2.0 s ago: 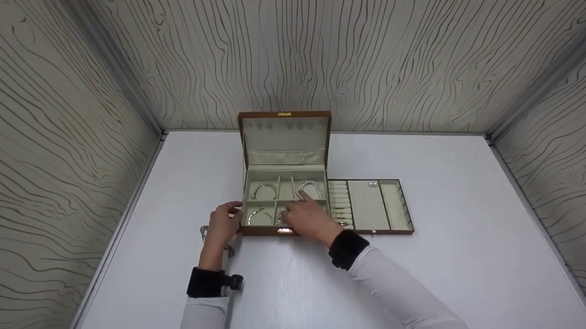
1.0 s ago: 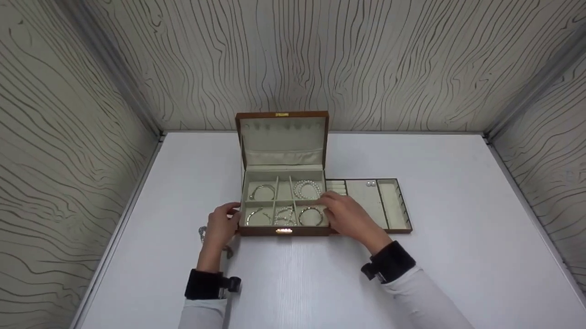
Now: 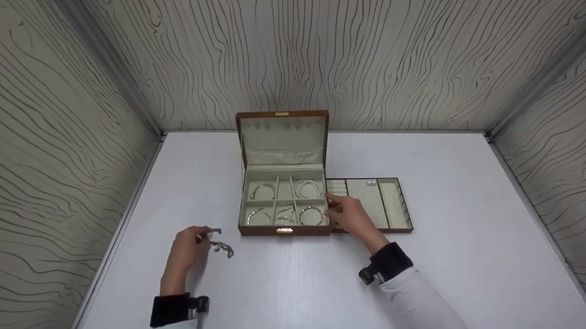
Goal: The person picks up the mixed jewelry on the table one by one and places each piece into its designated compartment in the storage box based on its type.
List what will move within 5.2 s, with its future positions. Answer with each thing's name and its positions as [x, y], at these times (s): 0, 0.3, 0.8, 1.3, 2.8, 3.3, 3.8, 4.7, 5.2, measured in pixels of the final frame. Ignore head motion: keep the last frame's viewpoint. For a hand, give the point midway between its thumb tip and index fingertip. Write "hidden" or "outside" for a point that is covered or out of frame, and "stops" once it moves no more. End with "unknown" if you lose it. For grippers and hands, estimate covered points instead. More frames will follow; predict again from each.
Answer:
silver chain necklace: [218, 243] [218, 243] [223, 245] [222, 245] [222, 229] [214, 221] [216, 204] [222, 184] [242, 172]
left hand: [219, 244] [233, 251] [233, 254] [230, 254] [228, 224] [213, 202] [213, 186] [218, 160] [242, 152]
right hand: [332, 210] [332, 210] [332, 211] [332, 211] [332, 211] [333, 211] [333, 211] [332, 208] [317, 180]

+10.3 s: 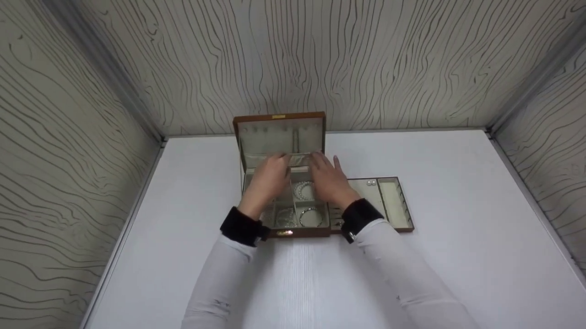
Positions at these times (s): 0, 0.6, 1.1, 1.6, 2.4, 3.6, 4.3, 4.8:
jewelry tray with ring rolls: [370, 204] [370, 204] [370, 204] [370, 204] [368, 205] [372, 208] [382, 203] [378, 193]
left hand: [296, 171] [250, 190] [246, 208] [248, 210] [251, 215] stops
right hand: [320, 179] [351, 182] [400, 182] [412, 202] [410, 209] [417, 215] [432, 216] [427, 208]

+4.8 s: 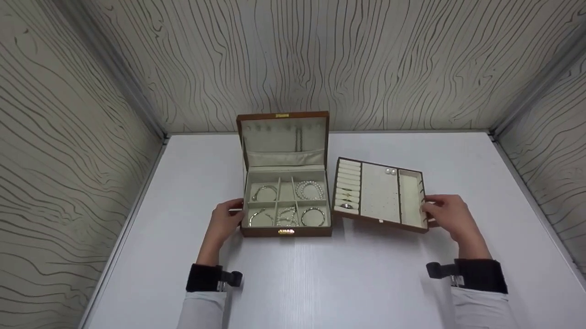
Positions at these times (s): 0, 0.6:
jewelry tray with ring rolls: [380, 194] [337, 195]
right hand: [429, 210] [387, 206]

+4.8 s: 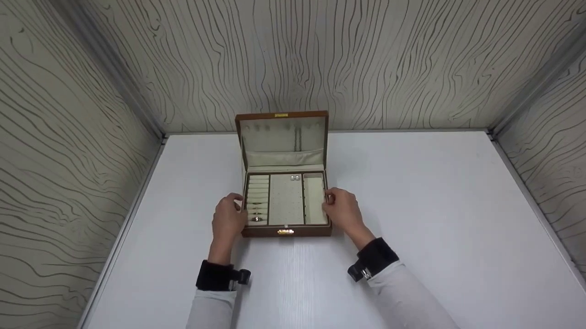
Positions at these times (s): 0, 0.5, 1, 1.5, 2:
right hand: [332, 207] [331, 207] [332, 204] [336, 158] [333, 132]

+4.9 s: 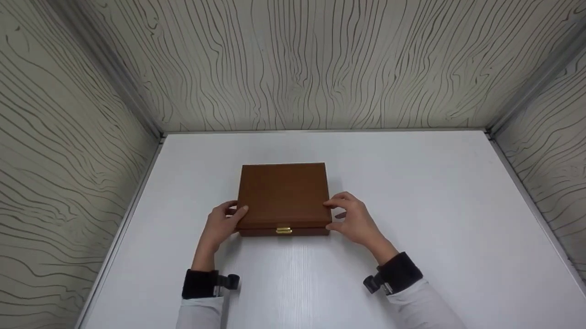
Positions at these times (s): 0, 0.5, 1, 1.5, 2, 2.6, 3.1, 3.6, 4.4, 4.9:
left hand: [251, 211] [258, 209] [282, 223] stops
right hand: [331, 223] [319, 221] [295, 227] stops

